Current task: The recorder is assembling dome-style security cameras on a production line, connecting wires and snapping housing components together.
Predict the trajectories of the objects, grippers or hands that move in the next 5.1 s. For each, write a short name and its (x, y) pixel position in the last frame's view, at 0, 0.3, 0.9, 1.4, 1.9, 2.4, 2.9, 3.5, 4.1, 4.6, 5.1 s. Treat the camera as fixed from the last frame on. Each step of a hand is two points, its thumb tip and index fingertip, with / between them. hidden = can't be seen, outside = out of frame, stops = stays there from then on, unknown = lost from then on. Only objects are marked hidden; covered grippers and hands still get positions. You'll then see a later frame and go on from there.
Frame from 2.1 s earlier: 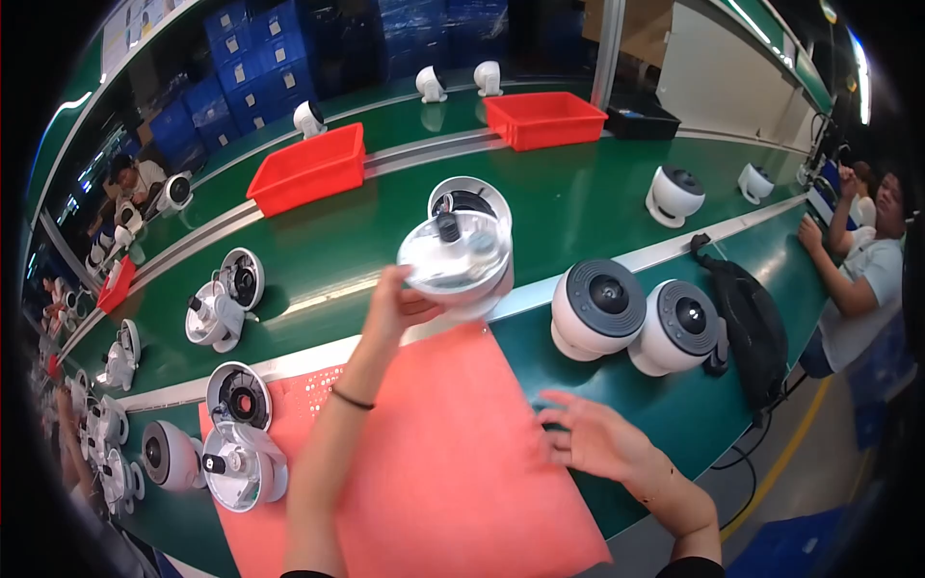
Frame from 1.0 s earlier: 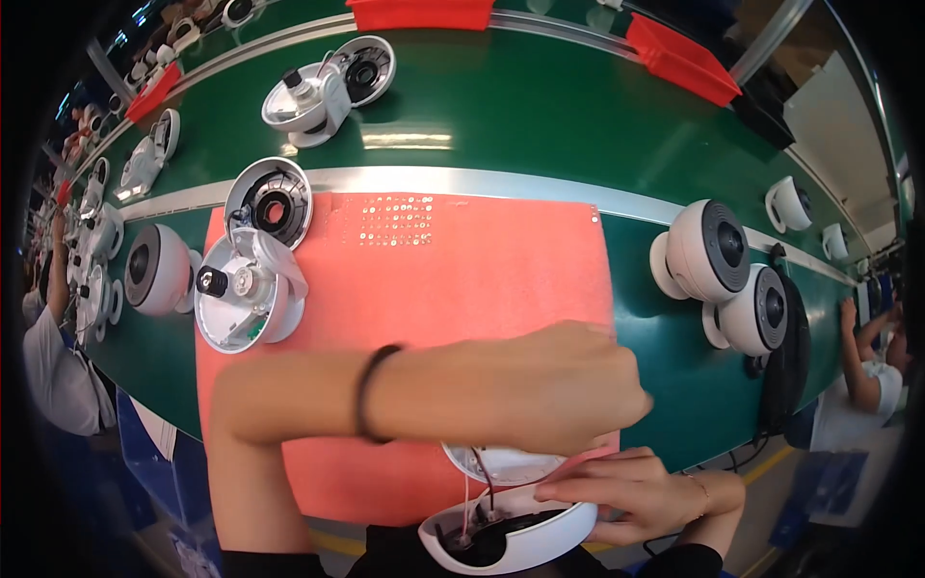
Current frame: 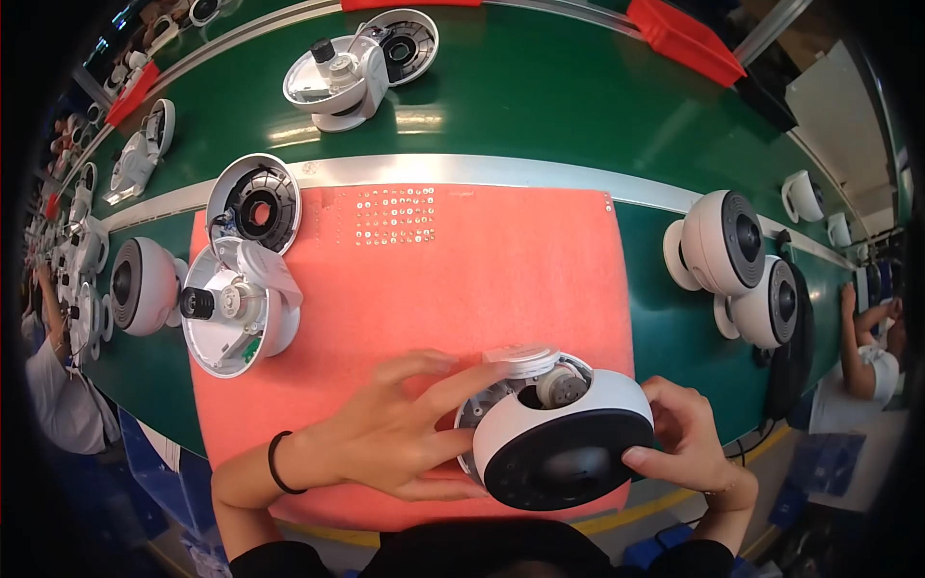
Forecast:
white dome security camera: (556, 431) (549, 433) (532, 430) (528, 427) (515, 419) (527, 402) (464, 224) (406, 45) (527, 82) stops
white dome security camera: (351, 72) (351, 72) (351, 72) (351, 72) (351, 72) (351, 72) (351, 72) (351, 72) (351, 72) (580, 115) (569, 260)
left hand: (479, 482)/(475, 437) (472, 500)/(476, 435) (491, 483)/(443, 425) (489, 464)/(425, 418) (481, 454)/(424, 410) (503, 475)/(503, 349) (328, 247)/(403, 170) (327, 57)/(373, 61) (555, 97)/(540, 108) (502, 90)/(520, 115) (406, 159)/(460, 180)
right hand: (618, 455)/(620, 410) (610, 444)/(599, 412) (592, 447)/(610, 433) (586, 407)/(619, 396) (553, 480)/(544, 461) (555, 478)/(575, 354) (468, 358)/(586, 144) (442, 169)/(492, 100) (537, 350)/(534, 336) (695, 271)/(718, 207) (687, 353)/(693, 372)

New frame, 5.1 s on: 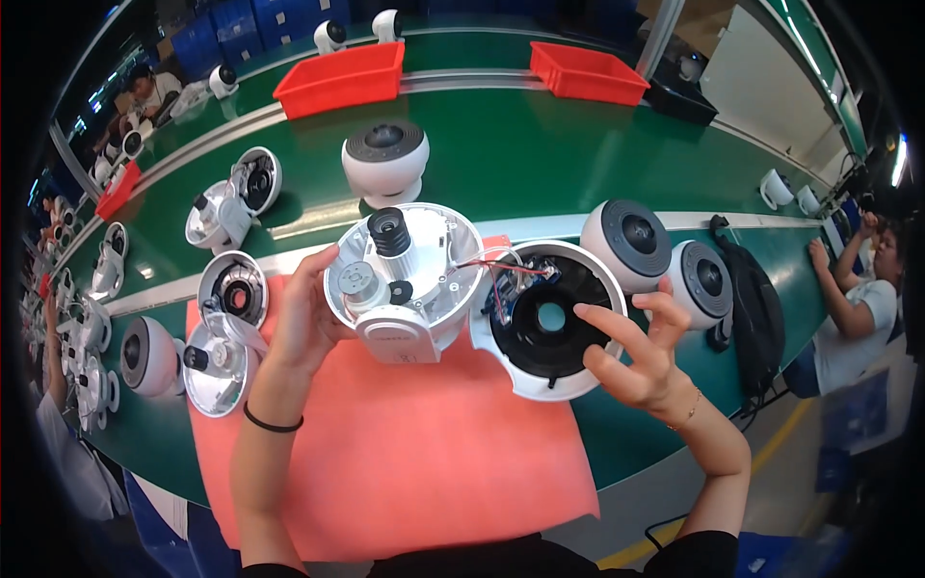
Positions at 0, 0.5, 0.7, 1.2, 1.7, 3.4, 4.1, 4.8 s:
white dome security camera: (441, 289) (432, 443) (461, 464) (454, 453) (445, 444) (432, 442) (327, 278) (298, 166)
left hand: (326, 242)/(372, 252) (472, 367)/(472, 376) (495, 410)/(489, 407) (408, 499)/(421, 479) (395, 497)/(379, 454) (431, 478)/(414, 427) (291, 336)/(317, 258) (264, 163)/(291, 174)
right hand: (598, 348)/(603, 361) (550, 516)/(521, 464) (546, 511)/(515, 486) (523, 539)/(521, 496) (499, 455)/(491, 426) (471, 437)/(461, 385) (391, 384)/(413, 230) (425, 217)/(434, 178)

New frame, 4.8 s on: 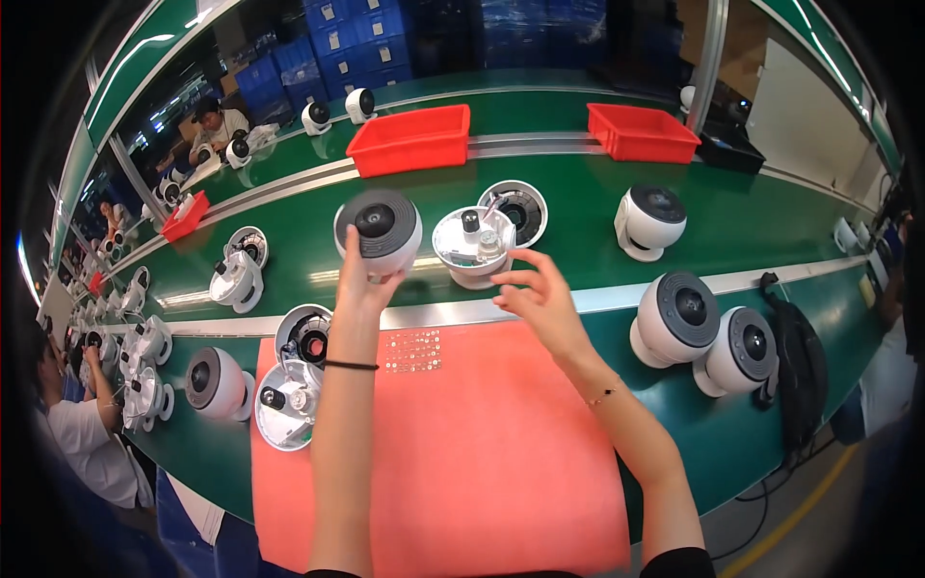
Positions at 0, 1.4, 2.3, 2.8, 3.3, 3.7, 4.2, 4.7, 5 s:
white dome security camera: (379, 233) (567, 237) stops
white dome security camera: (483, 237) (479, 397) (498, 514) (499, 509) (503, 506) (498, 501) (495, 469) (488, 398) (498, 396)
left hand: (346, 226)/(368, 236) (420, 315)/(444, 315) (443, 555)/(448, 536) (465, 558)/(429, 522) (475, 547)/(418, 526) (468, 543)/(419, 521) (475, 520)/(461, 435) (478, 459)/(447, 358) (493, 436)/(464, 349)
right hand: (500, 292)/(508, 255) (603, 472)/(595, 465) (536, 549)/(526, 490) (527, 506)/(538, 472) (527, 506)/(541, 463) (519, 553)/(486, 536) (512, 503)/(515, 429) (486, 450)/(507, 348) (495, 419)/(520, 346)

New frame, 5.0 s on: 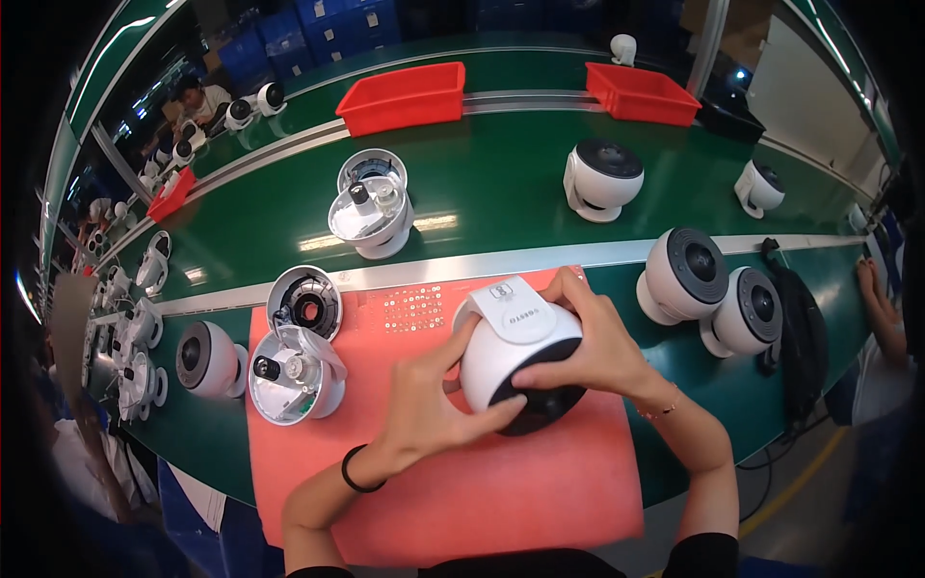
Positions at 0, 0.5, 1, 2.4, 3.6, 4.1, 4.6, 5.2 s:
white dome security camera: (517, 355) (480, 251) (458, 246) (588, 325) (540, 422) (548, 414) (563, 423) (558, 439)
white dome security camera: (370, 207) (370, 207) (370, 207) (478, 192) (581, 275) stops
left hand: (513, 401)/(478, 306) (392, 223)/(443, 212) (421, 226)/(444, 202) (450, 209)/(435, 216) (480, 369)/(454, 308) (562, 477)/(493, 364) (541, 489)/(525, 417) (528, 488)/(531, 478)
right hand: (516, 382)/(538, 302) (499, 324)/(541, 207) (480, 327)/(530, 207) (651, 308)/(592, 307) (573, 449)/(564, 352) (569, 483)/(543, 364) (573, 514)/(576, 358) (581, 507)/(545, 495)

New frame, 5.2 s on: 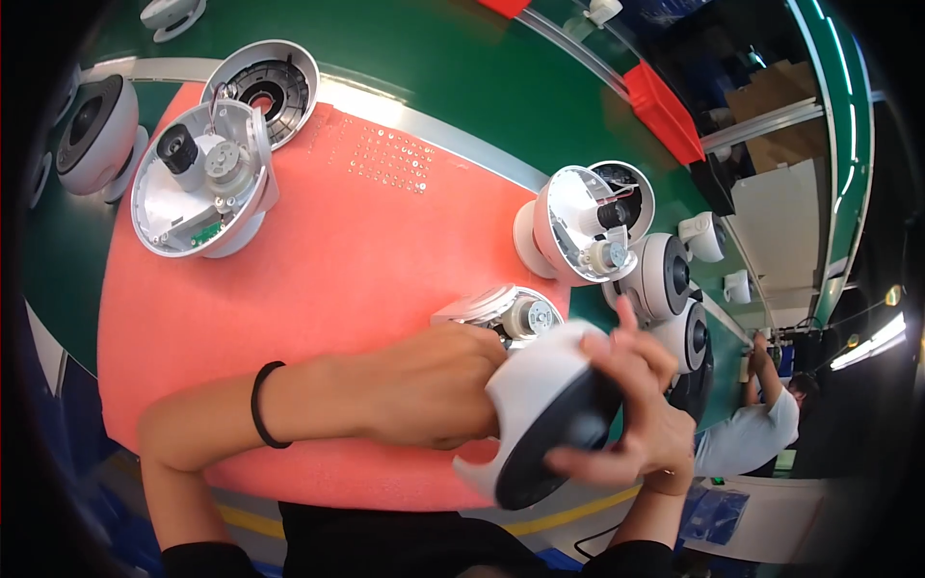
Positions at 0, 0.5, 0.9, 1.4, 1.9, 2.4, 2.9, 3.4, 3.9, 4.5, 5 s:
white dome security camera: (535, 383) (516, 392) (496, 390) (492, 396) (540, 401) (521, 403) (492, 399) (492, 401) (493, 401) (497, 399) (501, 397)
left hand: (473, 429)/(479, 418) (505, 443)/(503, 432) (492, 433)/(509, 436) (496, 454)/(506, 445) (481, 442)/(508, 432) (455, 525)/(461, 496) (409, 506)/(412, 511) (421, 531)/(447, 537) (406, 533)/(444, 549) (429, 506)/(448, 494) (432, 498)/(439, 461)
right hand: (543, 467)/(547, 452) (479, 565)/(464, 548) (448, 559)/(427, 549) (496, 490)/(487, 450) (598, 479)/(613, 408) (570, 518)/(581, 509) (529, 529)/(527, 550) (528, 513)/(529, 524) (523, 521)/(532, 534) (523, 508)/(524, 475) (503, 513)/(529, 464)

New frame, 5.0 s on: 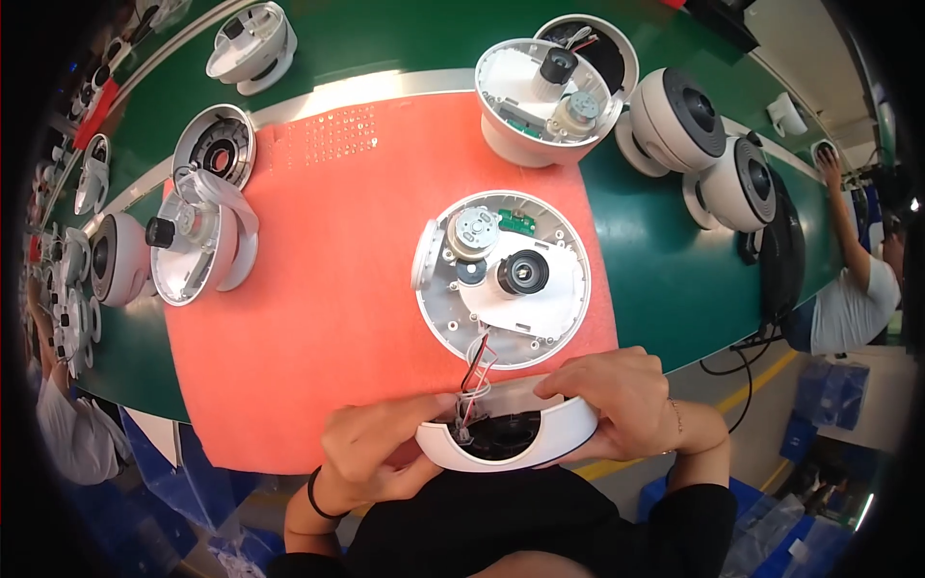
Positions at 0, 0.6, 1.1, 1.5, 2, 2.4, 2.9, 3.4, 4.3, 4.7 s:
white dome security camera: (503, 318) (497, 318) (490, 313) (489, 315) (533, 299) (539, 293) (512, 370) (502, 364) (503, 366) (486, 323)
left hand: (450, 442)/(439, 402) (437, 408)/(398, 341) (442, 408)/(384, 347) (453, 411)/(378, 369) (457, 350)/(462, 322) (479, 356)/(477, 340) (427, 415)/(429, 390) (475, 442)/(398, 416) (456, 423)/(383, 404) (470, 418)/(425, 274)
right hand: (535, 452)/(547, 391) (551, 443)/(538, 399) (525, 453)/(517, 384) (525, 451)/(522, 388) (642, 268)/(580, 272) (638, 254)/(576, 254) (591, 390)/(566, 338) (568, 348)/(573, 321) (545, 335)/(583, 310) (527, 383)/(497, 252)

